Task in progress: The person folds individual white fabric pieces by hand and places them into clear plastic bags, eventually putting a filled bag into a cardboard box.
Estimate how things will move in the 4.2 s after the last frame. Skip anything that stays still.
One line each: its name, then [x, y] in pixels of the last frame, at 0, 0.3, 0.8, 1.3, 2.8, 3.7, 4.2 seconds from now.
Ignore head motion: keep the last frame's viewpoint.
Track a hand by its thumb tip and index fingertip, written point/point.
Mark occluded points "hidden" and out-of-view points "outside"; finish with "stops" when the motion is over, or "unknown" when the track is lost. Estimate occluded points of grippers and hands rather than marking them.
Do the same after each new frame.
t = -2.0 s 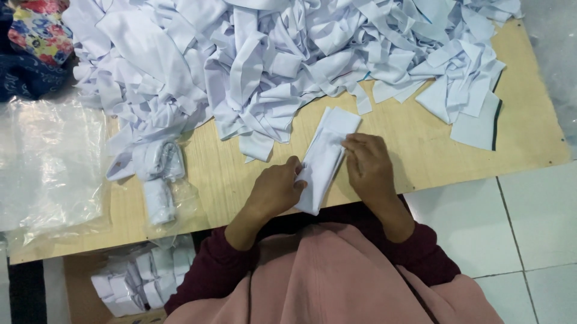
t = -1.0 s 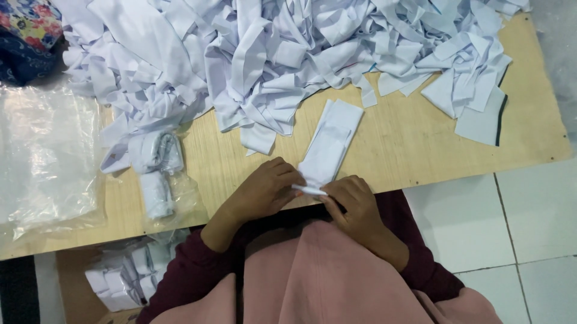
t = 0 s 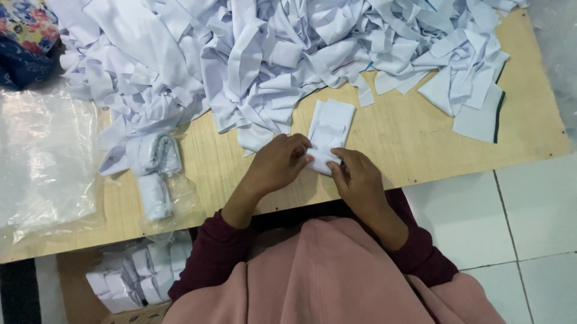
folded white fabric roll: [328, 140] [329, 137] [327, 127] [324, 118] [326, 128] [315, 129] [313, 155]
left hand: [308, 160]/[308, 150] [311, 152]/[313, 143] [318, 136]/[316, 127] [303, 130]/[307, 136] [315, 123]/[312, 124] [298, 140]/[298, 138] [318, 157]/[307, 148]
right hand: [331, 163]/[334, 151] [322, 172]/[326, 155] [333, 137]/[337, 127] [325, 136]/[326, 120] [329, 153]/[324, 147] [320, 128]/[318, 120] [318, 155]/[315, 147]

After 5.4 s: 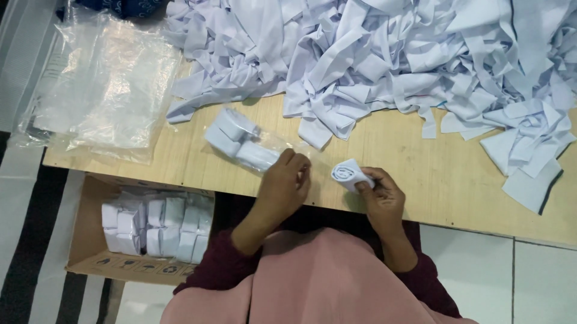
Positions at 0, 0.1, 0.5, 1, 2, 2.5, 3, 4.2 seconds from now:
folded white fabric roll: [352, 176] [374, 170] [428, 174] [382, 154] [392, 155] [404, 161] [417, 149] [361, 136]
clear plastic bag of fabric rolls: [248, 146] [269, 154] [313, 160] [317, 162] [322, 161] [323, 160] [327, 167] [318, 152]
left hand: [306, 172]/[308, 166] [339, 164]/[340, 158] [377, 153]/[380, 140] [354, 151]/[353, 135] [367, 138]/[364, 142] [369, 132]/[369, 137] [381, 141]/[386, 141] [349, 133]/[340, 131]
right hand: [359, 183]/[363, 171] [381, 181]/[387, 170] [432, 177]/[442, 167] [383, 158]/[383, 145] [396, 157]/[397, 144] [410, 163]/[411, 151] [424, 150]/[425, 140] [368, 142]/[369, 129]

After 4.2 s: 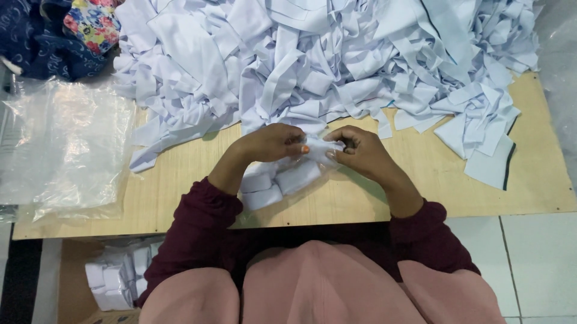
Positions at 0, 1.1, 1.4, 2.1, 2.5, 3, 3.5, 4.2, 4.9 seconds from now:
folded white fabric roll: [322, 150] [301, 136] [293, 139] [292, 139] [291, 136] [287, 142] [286, 142] [294, 145] [291, 141]
clear plastic bag of fabric rolls: [284, 174] [294, 164] [290, 162] [295, 161] [297, 156] [298, 160] [298, 157] [304, 164] [301, 158]
left hand: [309, 150]/[303, 149] [308, 132]/[304, 126] [287, 133]/[276, 119] [284, 167]/[282, 166] [286, 167]/[275, 157] [294, 177]/[278, 165] [282, 172]/[282, 175] [285, 121]/[281, 126] [278, 111]/[276, 117]
right hand: [329, 155]/[328, 142] [314, 128]/[329, 107] [315, 134]/[317, 124] [293, 165]/[296, 163] [298, 201]/[295, 189] [312, 203]/[298, 194] [285, 199]/[287, 164] [328, 113]/[333, 130] [322, 109]/[320, 104]

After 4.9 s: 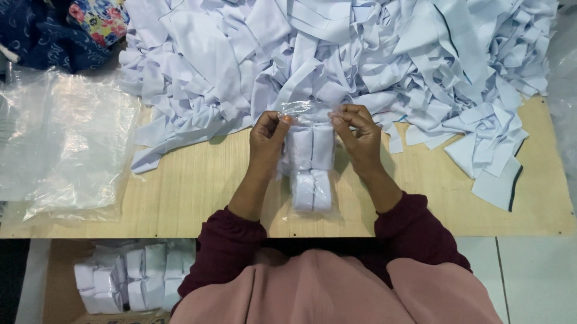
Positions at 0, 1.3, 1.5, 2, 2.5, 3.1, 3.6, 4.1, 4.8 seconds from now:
folded white fabric roll: [300, 148] [299, 152] [299, 152] [302, 148] [305, 148] [318, 131] [248, 142] [111, 264] hidden
clear plastic bag of fabric rolls: [311, 167] [310, 169] [311, 169] [311, 166] [312, 168] [322, 153] [255, 174] [124, 284] [173, 276]
curved white fabric piece: hidden hidden hidden hidden hidden hidden hidden [260, 173] [287, 142]
left hand: [290, 118]/[287, 124] [278, 123]/[287, 108] [280, 119]/[287, 114] [297, 131]/[294, 124] [298, 126]/[299, 121] [317, 172]/[304, 156] [232, 195]/[222, 174] [103, 300]/[103, 290] [173, 288]/[160, 271]
right hand: [334, 118]/[331, 113] [338, 126]/[337, 108] [340, 120]/[337, 110] [341, 120]/[334, 114] [325, 127]/[323, 121] [347, 112]/[345, 113] [295, 122]/[293, 123] [124, 241]/[131, 238] [180, 254]/[180, 251]

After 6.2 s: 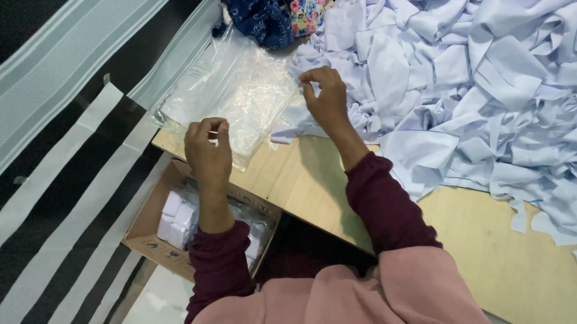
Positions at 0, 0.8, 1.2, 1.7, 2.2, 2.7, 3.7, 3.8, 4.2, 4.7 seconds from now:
empty clear plastic bag: [252, 112] [339, 160] [375, 175] stops
tapered white fabric piece: hidden hidden hidden [568, 9] outside [521, 216] [526, 220] stops
crumpled white fabric piece: hidden hidden hidden hidden hidden hidden [476, 196] [477, 195] outside outside
left hand: [228, 126]/[226, 126] [290, 168]/[282, 166] [389, 112]/[387, 99] [484, 33]/[493, 11] [476, 137]/[494, 126] [408, 178]/[403, 174] [426, 172]/[418, 176] [432, 179]/[426, 180] [416, 185]/[422, 170] [435, 170]/[439, 169]
right hand: [308, 85]/[303, 80] [378, 118]/[380, 108] [511, 104]/[510, 102] [497, 31]/[500, 11] outside [485, 200]/[487, 202] [427, 205]/[443, 185] [418, 202]/[438, 190] [572, 194]/outside outside

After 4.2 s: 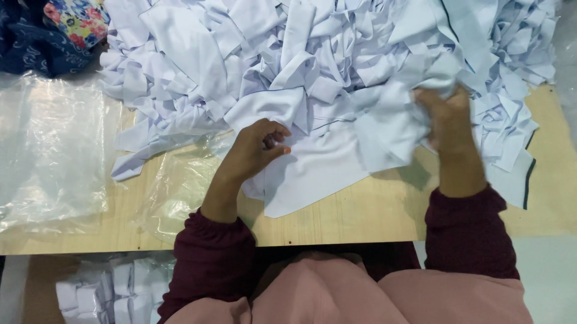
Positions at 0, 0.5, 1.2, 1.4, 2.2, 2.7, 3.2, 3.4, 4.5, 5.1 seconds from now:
tapered white fabric piece: [323, 168] [323, 168] [321, 165] [322, 165] [333, 157] stops
crumpled white fabric piece: [404, 112] [455, 138] stops
long white fabric piece: hidden hidden hidden hidden hidden [487, 101] [508, 66] [354, 133] [329, 172] [325, 155]
left hand: [288, 153]/[287, 135] [291, 133]/[293, 129] [268, 152]/[269, 131] [267, 150]/[270, 127] [284, 144]/[281, 128] [291, 140]/[288, 120] [309, 142]/[311, 135] [330, 170]/[327, 123] [302, 135]/[304, 137] [252, 150]/[259, 145]
right hand: [412, 97]/[425, 78] [430, 89]/[431, 81] [358, 137]/[368, 128] [383, 131]/[395, 126] [429, 120]/[438, 103] [466, 117]/[491, 108] [541, 68]/[525, 82] [381, 122]/[376, 124] [326, 164]/[322, 131] [404, 126]/[406, 129]

